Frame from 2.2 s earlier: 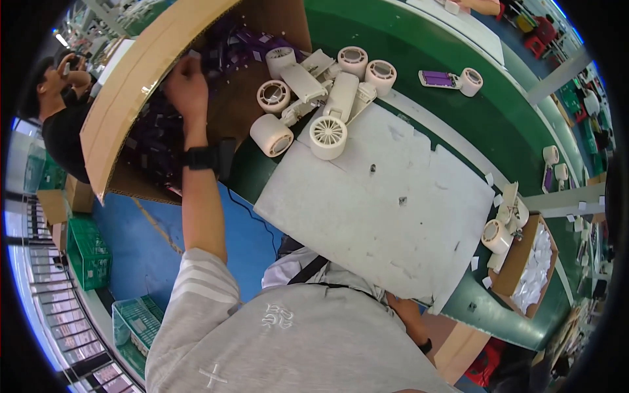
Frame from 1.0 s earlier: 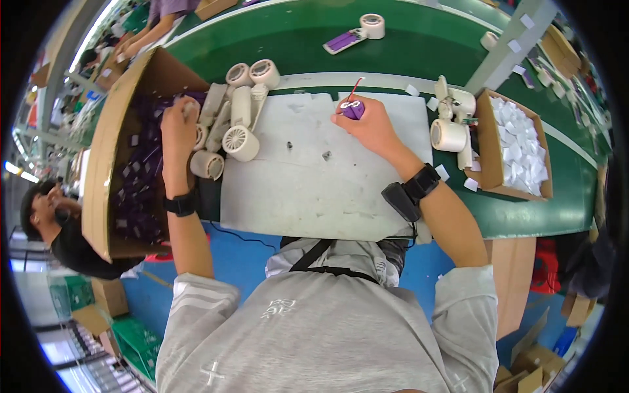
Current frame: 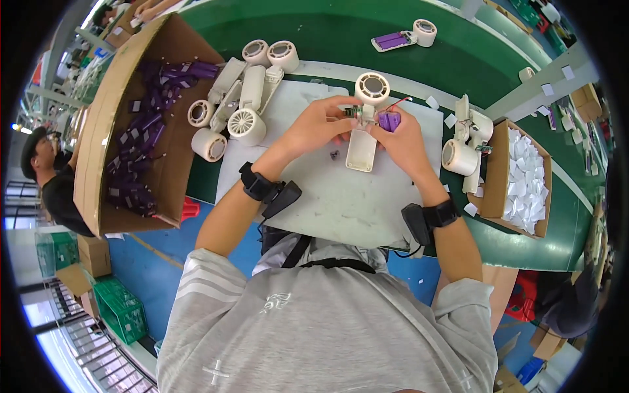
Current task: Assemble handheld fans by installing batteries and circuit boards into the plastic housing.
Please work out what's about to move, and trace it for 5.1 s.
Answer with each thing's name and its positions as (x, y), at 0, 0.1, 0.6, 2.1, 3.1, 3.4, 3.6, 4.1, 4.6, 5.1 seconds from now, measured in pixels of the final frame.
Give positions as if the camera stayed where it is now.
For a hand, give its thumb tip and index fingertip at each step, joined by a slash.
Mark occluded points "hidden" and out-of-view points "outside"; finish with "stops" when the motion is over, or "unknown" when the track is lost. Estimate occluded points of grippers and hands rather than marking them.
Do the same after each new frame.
cream fan housing with circuit board: (366, 123) (370, 127) (375, 138) (374, 154) (375, 153) stops
purple battery pack with wires: (389, 121) (393, 126) (388, 146) (392, 160) (386, 158) (384, 158) (392, 153) (391, 154) (388, 156) (402, 146)
left hand: (354, 128)/(357, 98) (354, 132)/(361, 107) (347, 138)/(350, 125) (352, 156)/(365, 128) (348, 157)/(366, 130) (347, 155)/(365, 132) (349, 154)/(365, 133) (350, 155)/(366, 132) (352, 154)/(367, 133) (349, 148)/(368, 141)
right hand: (369, 126)/(376, 122) (371, 130)/(379, 125) (369, 142)/(373, 133) (372, 158)/(367, 138) (372, 157)/(368, 138) (370, 157)/(366, 137) (372, 151)/(375, 135) (370, 152)/(374, 136) (370, 155)/(372, 136) (380, 152)/(387, 139)

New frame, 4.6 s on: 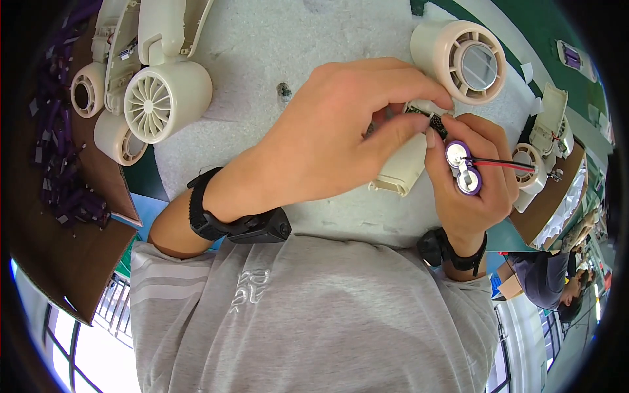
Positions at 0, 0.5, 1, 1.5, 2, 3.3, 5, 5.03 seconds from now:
cream fan housing with circuit board: (427, 112) (431, 109) (430, 99) stops
purple battery pack with wires: (463, 168) (483, 148) (490, 173) (469, 179) (466, 178) (459, 175) stops
left hand: (399, 131)/(438, 105) (396, 119)/(438, 125) (395, 125)/(435, 118) (387, 118)/(432, 107) (400, 121)/(433, 109) (402, 129)/(434, 111) (388, 124)/(436, 112) (389, 124)/(436, 112)
right hand: (427, 135)/(447, 119) (443, 132)/(463, 120) (464, 150)/(462, 152) (433, 151)/(436, 150) (430, 150)/(436, 154) (421, 142)/(425, 137) (420, 142)/(430, 141) (421, 142)/(431, 140)

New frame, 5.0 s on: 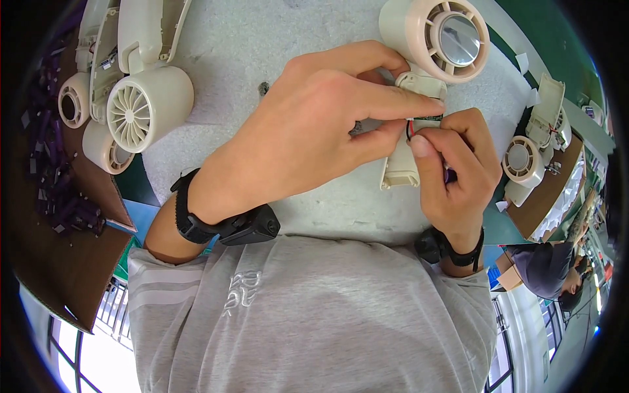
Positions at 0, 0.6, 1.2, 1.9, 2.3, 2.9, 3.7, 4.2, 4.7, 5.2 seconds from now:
cream fan housing with circuit board: (421, 90) (418, 94) (419, 92) (405, 71) (407, 70) (406, 70) (404, 66) (397, 76) (389, 58) (394, 63)
purple battery pack with wires: (450, 175) (457, 155) (459, 148) (452, 122) (443, 116) (441, 116) (442, 116) (436, 121) (431, 107) (422, 181)
left hand: (377, 120)/(427, 106) (373, 124)/(422, 112) (374, 119)/(418, 106) (370, 100)/(415, 83) (364, 102)/(415, 84) (360, 97)/(414, 81) (359, 96)/(407, 78) (364, 103)/(403, 88) (364, 80)/(401, 59) (365, 94)/(402, 71)
right hand: (412, 137)/(422, 135) (418, 130)/(441, 98) (422, 129)/(440, 92) (460, 140)/(467, 110) (458, 142)/(466, 132) (458, 142)/(464, 131) (458, 143)/(465, 136) (472, 142)/(482, 140) (414, 118)/(436, 69) (423, 208)/(410, 94)

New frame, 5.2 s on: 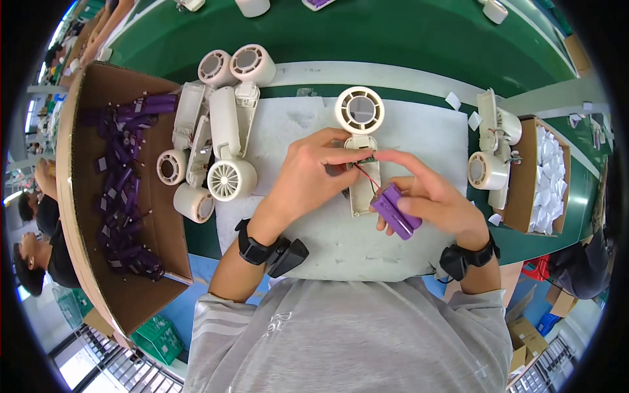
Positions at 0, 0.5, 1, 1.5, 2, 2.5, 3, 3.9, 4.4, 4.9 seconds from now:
cream fan housing with circuit board: (362, 147) (377, 162) (370, 153) (365, 149) (364, 142) (364, 157) (362, 169) (383, 152) (384, 142) (398, 127)
purple battery pack with wires: (396, 210) (409, 227) (374, 208) (370, 195) (371, 180) (370, 199) (366, 219) (386, 203) (390, 176) (406, 160)
left hand: (352, 171)/(367, 150) (363, 177)/(374, 154) (363, 176)/(373, 154) (359, 170)/(369, 153) (362, 171)/(368, 154) (356, 168)/(366, 153) (354, 175)/(366, 157) (359, 189)/(370, 152) (362, 190)/(373, 155) (365, 173)/(375, 138)
right hand: (399, 225)/(375, 162) (403, 250)/(378, 193) (371, 239)/(360, 198) (367, 234)/(362, 194) (370, 224)/(369, 189) (372, 226)/(371, 191) (373, 223)/(380, 210) (369, 212)/(380, 195) (376, 214)/(378, 176) (380, 205)/(372, 158)

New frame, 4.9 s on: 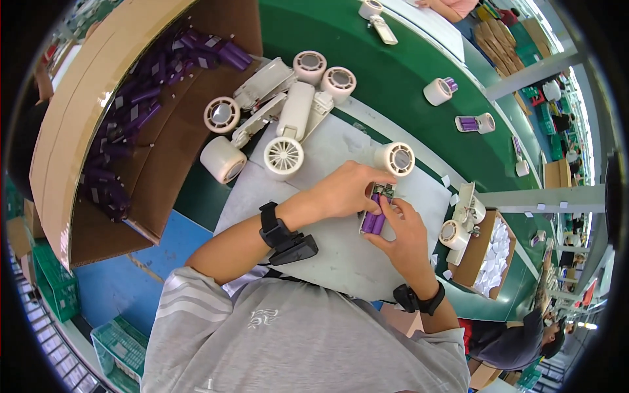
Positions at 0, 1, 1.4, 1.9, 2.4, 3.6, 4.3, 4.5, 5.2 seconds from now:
cream fan housing with circuit board: (383, 187) (504, 137) stops
purple battery pack with wires: (374, 216) (503, 148) stops
cream fan housing with circuit board: (377, 22) (401, 47) (403, 147) (397, 166) (397, 166) (392, 169) (396, 204) stops
purple battery pack with wires: hidden hidden (157, 100) (166, 118) (425, 191) (424, 215) (413, 224) (408, 226) hidden
left hand: (374, 205)/(391, 183) (177, 114)/(161, 95) (155, 106)/(148, 89) (154, 119)/(166, 99) (416, 188)/(436, 184) (384, 183)/(384, 170) (378, 220)/(385, 203) (377, 215)/(383, 201) (371, 210)/(387, 210)
right hand: (371, 235)/(384, 195) (397, 71)/(406, 62) (392, 185)/(403, 177) (403, 190)/(400, 187) (426, 193)/(429, 174) (406, 201)/(411, 185) (392, 217)/(393, 206) (390, 218)/(391, 208) (387, 220)/(390, 214)

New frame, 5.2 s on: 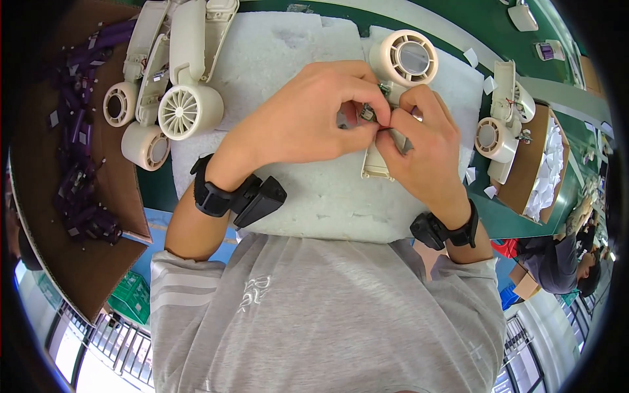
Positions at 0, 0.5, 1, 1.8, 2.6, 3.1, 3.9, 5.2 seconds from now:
purple battery pack with wires: hidden hidden (426, 140) (427, 137) (421, 130) (419, 130) (421, 122) (426, 144)
left hand: (357, 123)/(380, 120) (377, 127)/(373, 116) (370, 119)/(383, 103) (369, 126)/(389, 101) (369, 120)/(398, 96) (370, 118)/(388, 99) (374, 116)/(391, 89) (376, 123)/(390, 95)
right hand: (389, 130)/(391, 122) (391, 119)/(391, 107) (390, 121)/(391, 111) (396, 123)/(402, 122) (391, 120)/(401, 101) (393, 119)/(404, 91) (394, 111)/(404, 92) (400, 121)/(405, 103)

